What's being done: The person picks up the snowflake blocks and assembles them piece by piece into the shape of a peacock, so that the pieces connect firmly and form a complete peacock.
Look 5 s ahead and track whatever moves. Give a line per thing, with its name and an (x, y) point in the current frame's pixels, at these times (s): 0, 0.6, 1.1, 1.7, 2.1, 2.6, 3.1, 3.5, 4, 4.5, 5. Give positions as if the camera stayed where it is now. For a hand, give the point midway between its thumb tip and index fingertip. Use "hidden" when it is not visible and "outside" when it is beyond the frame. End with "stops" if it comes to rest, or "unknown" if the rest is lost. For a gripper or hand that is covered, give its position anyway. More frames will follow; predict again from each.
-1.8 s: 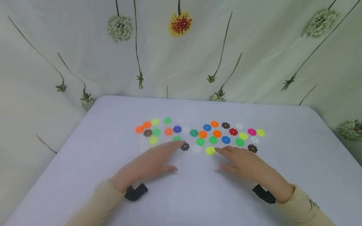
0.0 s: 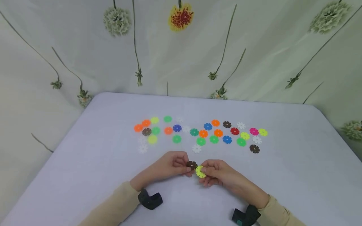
brown snowflake block: (192, 166) (195, 167) (197, 170) (193, 155) (189, 153) (190, 154) (189, 155) (190, 155) (188, 148) (190, 152) (191, 153)
yellow snowflake block: (200, 171) (203, 170) (203, 175) (200, 160) (188, 163) (192, 163) (193, 162) (193, 162) (191, 157) (191, 161) (190, 162)
green snowflake block: (214, 139) (214, 139) (214, 139) (214, 139) (215, 147) (198, 160) (197, 157) (196, 158) (195, 152) (196, 158) (196, 160)
blue snowflake block: (227, 139) (227, 139) (227, 139) (227, 139) (227, 139) (227, 139) (227, 139) (227, 139) (227, 139) (211, 147) (199, 154)
left hand: (182, 169) (185, 171) (187, 175) (185, 158) (181, 154) (182, 156) (182, 158) (183, 158) (181, 150) (182, 154) (182, 155)
right hand: (193, 170) (193, 168) (193, 170) (209, 138) (207, 143) (191, 155) (190, 153) (189, 155) (218, 134) (203, 144) (193, 150)

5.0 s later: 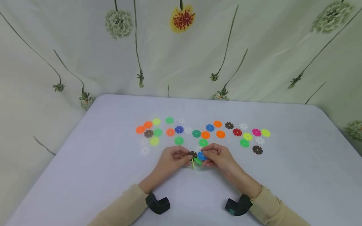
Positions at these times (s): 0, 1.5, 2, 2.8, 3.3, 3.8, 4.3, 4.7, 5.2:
brown snowflake block: (193, 154) (194, 156) (194, 157) (195, 158) (192, 152) (195, 160) (195, 165) (194, 169) (193, 171)
yellow snowflake block: (193, 164) (189, 164) (188, 167) (190, 166) (190, 161) (189, 167) (188, 173) (187, 176) (187, 178)
green snowflake block: (198, 161) (195, 165) (194, 165) (195, 166) (196, 159) (196, 170) (194, 177) (193, 180) (193, 182)
blue snowflake block: (202, 156) (199, 161) (197, 162) (198, 164) (199, 154) (200, 167) (199, 173) (199, 177) (199, 179)
orange snowflake block: (221, 134) (216, 143) (201, 156) (202, 158) (197, 149) (201, 161) (201, 166) (201, 169) (201, 172)
green snowflake block: (245, 143) (245, 143) (245, 143) (245, 143) (245, 143) (222, 145) (200, 159) (199, 163) (198, 165)
left hand: (185, 157) (185, 155) (185, 158) (188, 158) (183, 152) (186, 157) (186, 163) (187, 166) (187, 168)
right hand: (195, 152) (209, 139) (195, 153) (194, 151) (236, 144) (215, 144) (196, 158) (195, 162) (193, 164)

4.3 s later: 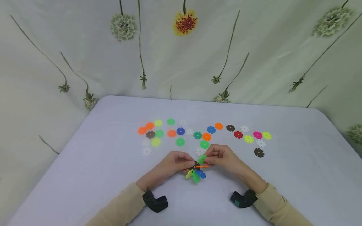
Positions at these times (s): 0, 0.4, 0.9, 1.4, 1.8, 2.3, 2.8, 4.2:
brown snowflake block: (196, 166) (196, 170) (194, 172) (193, 160) (193, 155) (187, 149) stops
yellow snowflake block: (189, 174) (188, 177) (188, 179) (194, 169) (197, 163) (194, 155) (195, 154) (196, 152)
green snowflake block: (196, 178) (195, 181) (194, 183) (200, 167) (201, 157) (195, 149) (194, 147) (196, 146)
blue snowflake block: (201, 174) (200, 178) (200, 180) (202, 160) (199, 150) (191, 143) stops
orange snowflake block: (202, 167) (202, 170) (202, 173) (198, 153) (194, 148) (185, 142) stops
green snowflake block: (202, 159) (200, 163) (200, 165) (193, 151) (188, 149) (180, 143) stops
brown snowflake block: (259, 153) (259, 153) (259, 153) (259, 153) (259, 150) (215, 149) (206, 154) (204, 152)
left hand: (188, 164) (188, 167) (188, 169) (185, 159) (183, 157) (181, 151) stops
right hand: (198, 159) (196, 163) (194, 165) (232, 143) (250, 150) (206, 152) (197, 157) (196, 153)

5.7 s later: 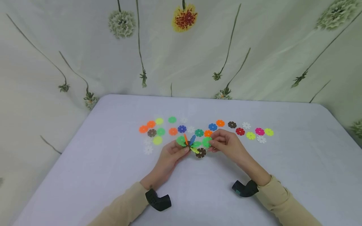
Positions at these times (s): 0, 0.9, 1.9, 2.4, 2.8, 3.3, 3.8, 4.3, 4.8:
brown snowflake block: (189, 145) (190, 145) (194, 151) (192, 148) (192, 148) (192, 150) (194, 149) (195, 153) (196, 156)
yellow snowflake block: (195, 150) (195, 151) (197, 158) (194, 156) (194, 156) (194, 158) (195, 157) (195, 161) (196, 165)
green snowflake block: (196, 145) (197, 146) (201, 154) (199, 151) (198, 151) (199, 154) (201, 153) (201, 158) (201, 163)
blue snowflake block: (192, 139) (194, 140) (200, 148) (198, 144) (197, 145) (196, 148) (198, 146) (200, 151) (203, 155)
orange snowflake block: (186, 139) (187, 140) (194, 144) (192, 140) (192, 140) (192, 143) (193, 141) (197, 145) (200, 149)
green snowflake block: (181, 141) (182, 141) (187, 145) (185, 141) (184, 141) (185, 143) (186, 142) (190, 145) (194, 148)
brown snowflake block: (201, 153) (201, 153) (202, 162) (200, 163) (198, 163) (198, 165) (200, 164) (198, 170) (197, 175)
green snowflake block: (206, 143) (204, 144) (209, 155) (206, 154) (205, 153) (205, 156) (207, 155) (207, 162) (208, 168)
orange snowflake block: (208, 134) (208, 134) (209, 134) (209, 138) (203, 140) (203, 143) (205, 141) (208, 148) (211, 154)
red snowflake block: (240, 131) (240, 131) (240, 131) (240, 131) (240, 131) (240, 131) (240, 131) (227, 134) (207, 142)
left hand: (181, 148) (182, 147) (184, 154) (183, 150) (182, 150) (182, 152) (184, 150) (186, 154) (186, 156)
right hand: (202, 142) (201, 141) (202, 135) (201, 135) (197, 137) (195, 140) unknown

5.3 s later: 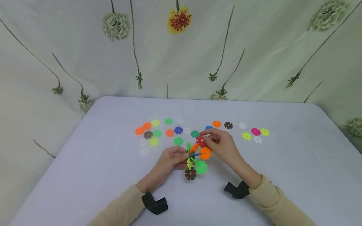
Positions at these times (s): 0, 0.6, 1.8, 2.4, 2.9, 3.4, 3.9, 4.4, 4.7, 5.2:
brown snowflake block: (191, 156) (190, 158) (193, 159) (194, 163) (195, 163) (193, 167) stops
yellow snowflake block: (189, 164) (189, 167) (190, 166) (189, 171) (189, 171) (188, 172) (192, 177) (191, 174) (190, 175) (188, 177)
green snowflake block: (196, 163) (195, 165) (197, 166) (195, 171) (195, 172) (194, 174) (197, 176) (196, 174) (196, 175) (195, 177)
blue snowflake block: (197, 154) (196, 158) (199, 159) (200, 166) (200, 167) (199, 171) (201, 171) (200, 168) (199, 168) (198, 171)
orange snowflake block: (194, 149) (194, 152) (196, 152) (198, 159) (200, 160) (199, 165) (201, 165) (198, 162) stops
green snowflake block: (189, 148) (189, 150) (192, 149) (195, 154) (196, 154) (195, 159) stops
brown snowflake block: (191, 173) (189, 176) (190, 174) (186, 178) (186, 179) (184, 180) (189, 186) (189, 183) (188, 184) (186, 186)
green snowflake block: (201, 167) (200, 171) (201, 173) (198, 180) (198, 181) (196, 182) (202, 184) (201, 181) (200, 181) (198, 185)
orange snowflake block: (205, 153) (205, 159) (206, 161) (208, 170) (208, 172) (206, 175) (210, 174) (208, 170) (208, 170) (207, 173)
red snowflake block: (201, 141) (197, 145) (202, 146) (206, 155) (207, 156) (207, 162) (206, 161) (204, 156) (204, 157) (204, 159)
yellow snowflake block: (247, 136) (247, 136) (246, 138) (220, 139) (200, 145) (197, 150) (194, 152) stops
pink snowflake block: (256, 132) (256, 132) (256, 132) (256, 132) (256, 132) (256, 132) (256, 132) (256, 132) (256, 130) (222, 129)
left hand: (182, 155) (181, 157) (183, 156) (185, 159) (185, 160) (185, 161) (189, 161) (187, 158) (188, 160) (186, 156)
right hand: (193, 137) (189, 141) (237, 133) (214, 137) (194, 143) (189, 147) (188, 148) (247, 124) (247, 130) (216, 128)

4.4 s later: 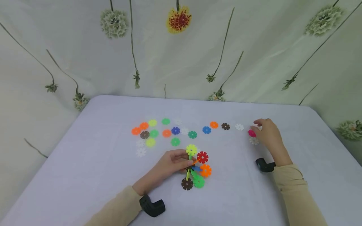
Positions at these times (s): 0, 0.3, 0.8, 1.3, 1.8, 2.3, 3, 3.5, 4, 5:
brown snowflake block: (191, 168) (190, 169) (189, 170) (189, 172) (186, 170) (186, 171) (187, 175) (187, 172) (188, 167) (188, 173)
yellow snowflake block: (188, 175) (188, 176) (186, 178) (187, 181) (183, 179) (183, 179) (183, 184) (183, 181) (189, 176) (187, 182)
green snowflake block: (194, 175) (194, 175) (193, 177) (193, 181) (189, 180) (189, 181) (189, 184) (189, 182) (194, 174) (194, 180)
blue snowflake block: (197, 169) (197, 169) (196, 172) (196, 175) (193, 173) (193, 175) (194, 178) (193, 176) (196, 166) (197, 173)
orange snowflake block: (196, 163) (196, 163) (194, 165) (196, 167) (194, 166) (194, 167) (195, 171) (194, 169) (193, 160) (196, 166)
green snowflake block: (191, 158) (191, 158) (192, 160) (194, 162) (192, 161) (192, 162) (193, 165) (192, 162) (188, 158) (191, 163)
brown snowflake block: (187, 184) (186, 185) (184, 187) (184, 191) (179, 188) (179, 190) (178, 194) (180, 191) (190, 186) (185, 193)
green snowflake block: (199, 181) (198, 182) (196, 186) (197, 191) (192, 189) (191, 191) (191, 195) (191, 194) (201, 181) (199, 189)
orange snowflake block: (205, 171) (205, 171) (205, 174) (206, 178) (202, 177) (202, 180) (202, 184) (201, 181) (205, 166) (206, 175)
red snowflake block: (203, 157) (202, 158) (203, 160) (204, 163) (203, 162) (203, 164) (204, 167) (202, 165) (198, 153) (202, 161)
yellow snowflake block: (192, 150) (192, 150) (192, 152) (194, 154) (194, 154) (194, 155) (196, 159) (196, 156) (187, 150) (192, 155)
pink snowflake block: (252, 133) (254, 131) (221, 130) (198, 144) (200, 145) (199, 145) (200, 150) (199, 148) (186, 141) (193, 146)
white snowflake block: (254, 141) (254, 141) (254, 141) (254, 141) (254, 141) (254, 141) (254, 141) (254, 141) (254, 142) (201, 146)
right hand: (244, 126) (244, 131) (214, 129) (192, 140) (193, 140) (192, 142) (192, 146) (192, 144) (245, 142) (196, 145)

